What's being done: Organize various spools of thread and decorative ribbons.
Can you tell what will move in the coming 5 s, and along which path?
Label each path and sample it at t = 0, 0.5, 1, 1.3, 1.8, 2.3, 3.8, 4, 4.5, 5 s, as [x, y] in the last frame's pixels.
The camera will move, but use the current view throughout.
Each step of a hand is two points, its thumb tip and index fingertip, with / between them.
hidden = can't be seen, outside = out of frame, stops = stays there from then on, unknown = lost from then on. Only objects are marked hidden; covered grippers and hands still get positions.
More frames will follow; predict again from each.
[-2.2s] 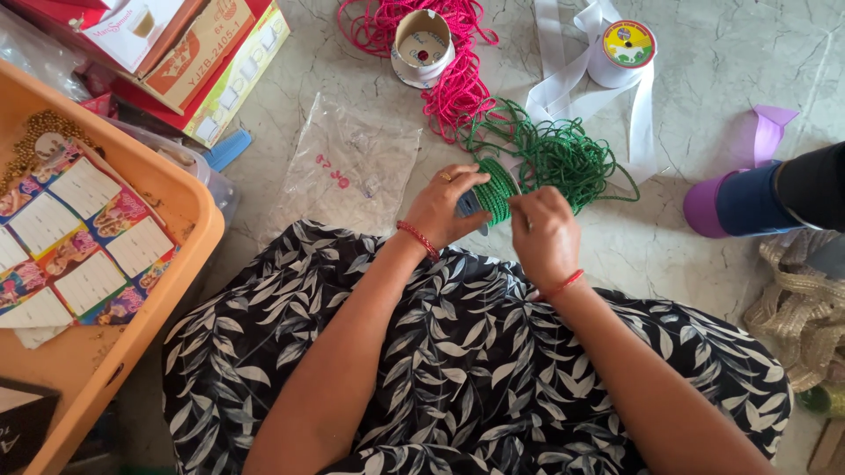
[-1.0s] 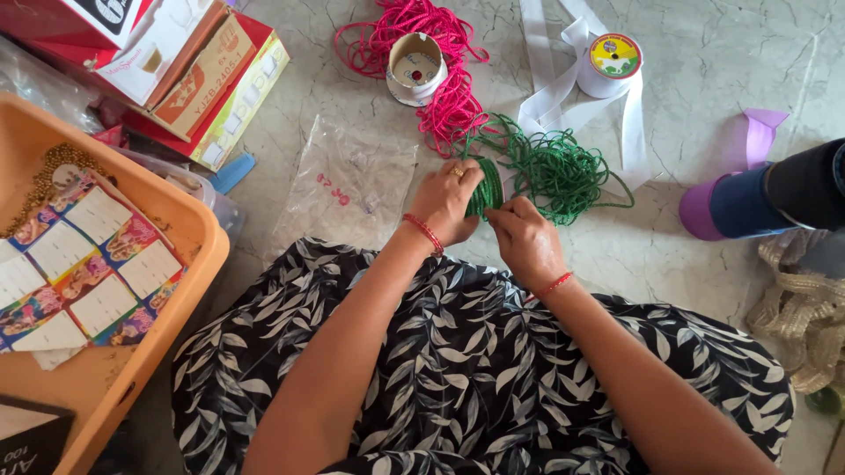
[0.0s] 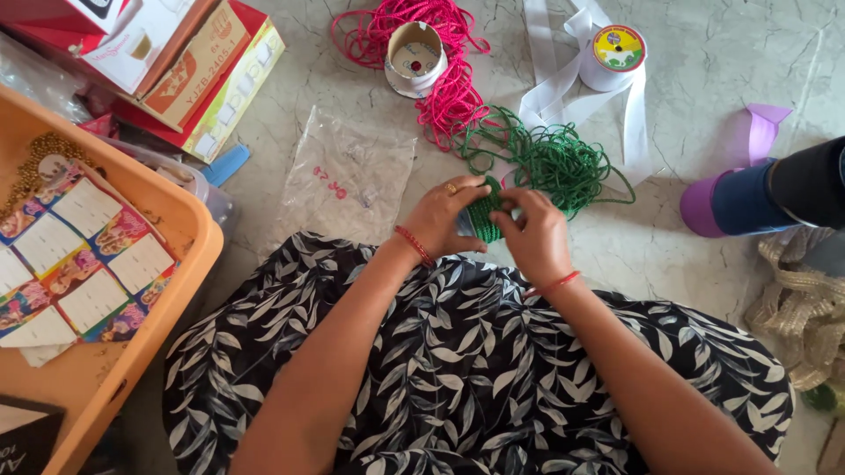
right hand: [495, 215]/[500, 197] [499, 213]/[512, 209] [497, 212]/[504, 207] [514, 195]/[503, 223] [501, 216]/[499, 221] [502, 215]/[504, 209] [508, 217]/[514, 215] [496, 223]/[501, 218] [512, 217]/[508, 221] [515, 214]/[515, 207]

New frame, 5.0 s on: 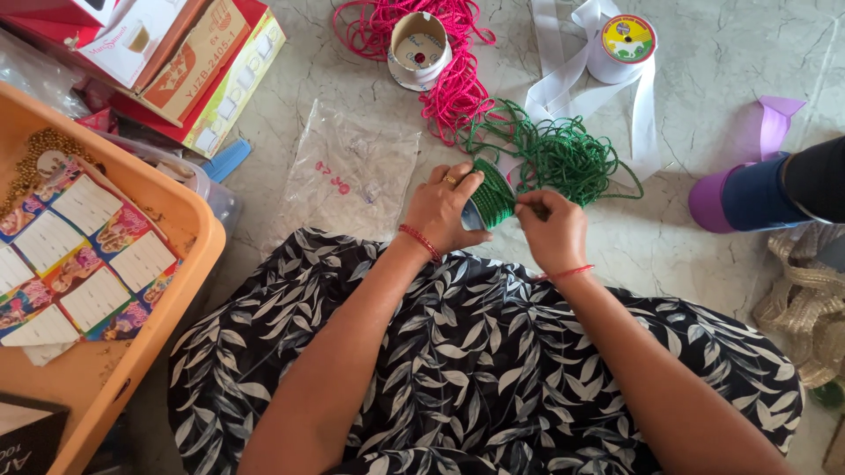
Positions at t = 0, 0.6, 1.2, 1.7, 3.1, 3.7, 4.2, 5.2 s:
spool of green cord: [488, 197] [487, 196] [485, 195] [481, 194] [487, 195] [472, 198] [500, 205] [492, 229]
left hand: [484, 238]/[479, 178] [485, 239]/[479, 179] [487, 238]/[477, 174] [482, 237]/[473, 174] [487, 206]/[489, 191] [491, 202]/[447, 177] [525, 233]/[466, 182] [503, 235]/[459, 203]
right hand: [521, 207]/[521, 200] [514, 201]/[516, 196] [507, 203]/[511, 201] [506, 218]/[495, 208] [510, 203]/[515, 200] [532, 209]/[538, 183] [549, 206]/[542, 209] [564, 211]/[577, 190]

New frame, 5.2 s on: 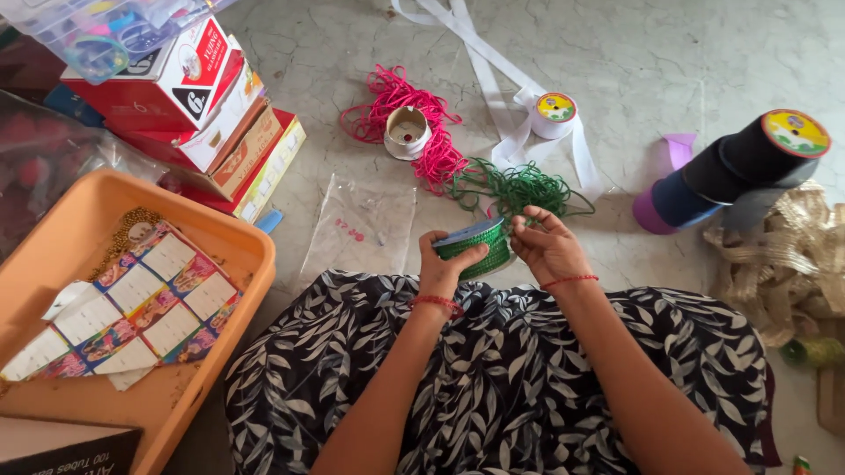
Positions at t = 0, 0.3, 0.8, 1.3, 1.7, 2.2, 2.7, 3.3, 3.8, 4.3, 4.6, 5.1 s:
spool of green cord: [474, 248] [473, 247] [478, 236] [480, 234] [481, 230] [482, 243] [489, 268] [490, 257] [390, 202] [471, 226] [469, 237] [465, 247]
tangled bundle of green cord: [527, 190] [527, 190] [527, 190] [527, 190] [527, 190] [527, 190] [527, 190] [527, 190] [534, 190] [561, 137] [516, 160] [516, 160]
left hand: [480, 247]/[447, 234] [473, 239]/[446, 235] [471, 229]/[453, 226] [470, 226]/[458, 221] [460, 221]/[461, 222] [473, 238]/[460, 235] [492, 254]/[486, 237] [488, 241]/[502, 224] [371, 155]/[411, 142] [459, 235]/[477, 187] [472, 249]/[473, 199] [467, 252]/[468, 209]
right hand: [524, 227]/[530, 211] [523, 222]/[528, 209] [521, 218]/[528, 206] [524, 221]/[527, 209] [516, 225]/[521, 215] [512, 236]/[519, 225] [507, 246]/[509, 234] [552, 200]/[544, 193] [601, 187]/[605, 179] [621, 162]/[600, 158] [519, 221]/[511, 216] [492, 240]/[484, 232]

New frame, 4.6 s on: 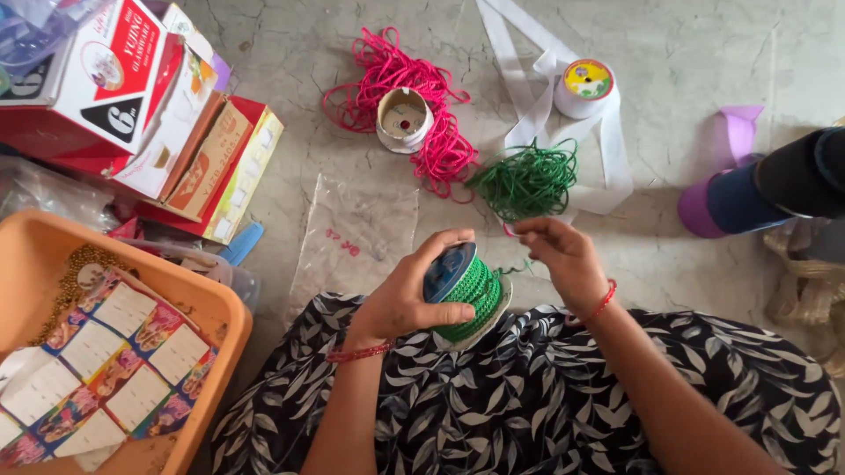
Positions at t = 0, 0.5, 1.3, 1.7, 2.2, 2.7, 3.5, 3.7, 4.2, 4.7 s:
spool of green cord: [466, 296] [461, 299] [458, 304] [454, 307] [454, 303] [452, 305] [458, 302] [460, 306] [460, 293] [481, 222]
left hand: [470, 317]/[470, 237] [464, 312]/[464, 240] [463, 309]/[464, 250] [461, 308]/[462, 251] [462, 306]/[462, 250] [460, 299]/[467, 257] [462, 317]/[471, 261] [462, 323]/[476, 263] [467, 297]/[463, 240] [463, 248]/[420, 229]
right hand: [530, 240]/[520, 230] [496, 277]/[486, 266] [505, 281]/[499, 276] [500, 268]/[495, 269] [496, 280]/[490, 276] [492, 276]/[484, 272] [487, 288]/[485, 278] [490, 295]/[492, 285] [488, 279]/[487, 287] [512, 231]/[496, 235]

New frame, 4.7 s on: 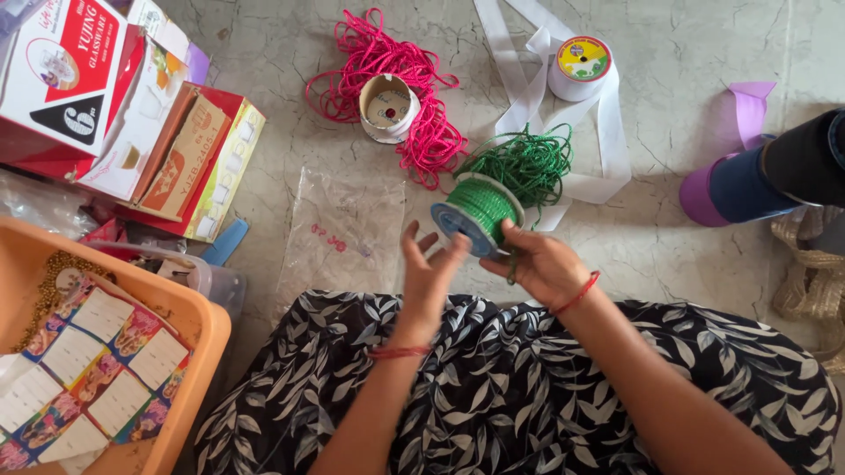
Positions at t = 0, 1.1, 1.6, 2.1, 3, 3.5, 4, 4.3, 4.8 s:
spool of green cord: [477, 215] [453, 256] [455, 247] [456, 239] [455, 248] [464, 247] [463, 246] [468, 236] [474, 223]
left hand: [457, 241]/[416, 224] [454, 260]/[441, 237] [455, 246]/[440, 225] [456, 238]/[441, 218] [466, 262]/[427, 220] [468, 264]/[465, 249] [465, 260]/[458, 246] [464, 246]/[460, 231] [475, 222]/[470, 213]
right hand: [508, 223]/[493, 228] [478, 268]/[470, 278] [478, 267]/[476, 259] [485, 255]/[480, 250] [483, 259]/[480, 256] [485, 256]/[477, 255] [498, 253]/[492, 259] [500, 243]/[501, 239] [492, 238]/[493, 234]

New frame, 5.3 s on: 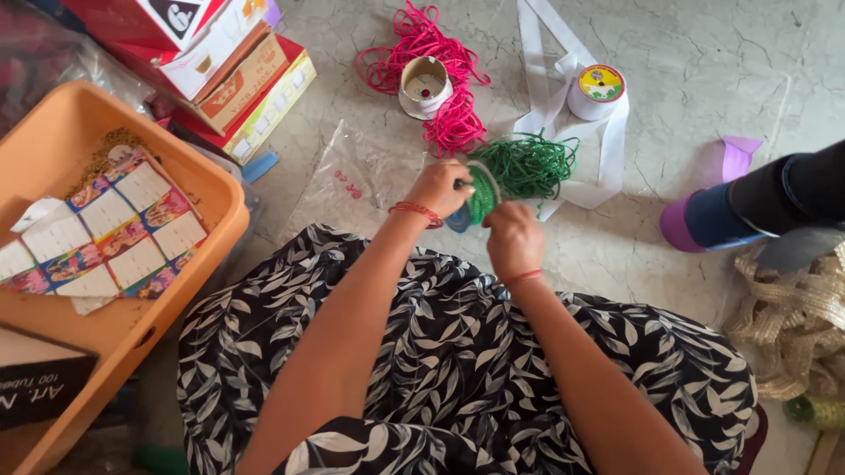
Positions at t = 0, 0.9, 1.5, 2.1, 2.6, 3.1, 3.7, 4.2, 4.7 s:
spool of green cord: [474, 198] [463, 198] [464, 196] [466, 199] [466, 199] [468, 201] [455, 212] stops
left hand: [470, 188]/[467, 182] [463, 188]/[452, 180] [464, 188]/[452, 181] [464, 189]/[452, 181] [469, 196]/[454, 184] [474, 208]/[458, 178] [454, 206]/[430, 195] [456, 203]/[443, 183] [456, 203]/[441, 184]
right hand: [496, 224]/[487, 226] [484, 216]/[475, 225] [481, 214]/[474, 217] [480, 220]/[479, 227] [472, 224]/[474, 227] [470, 229]/[478, 234] [473, 231]/[474, 226] [470, 233]/[474, 231] [498, 239]/[495, 255]

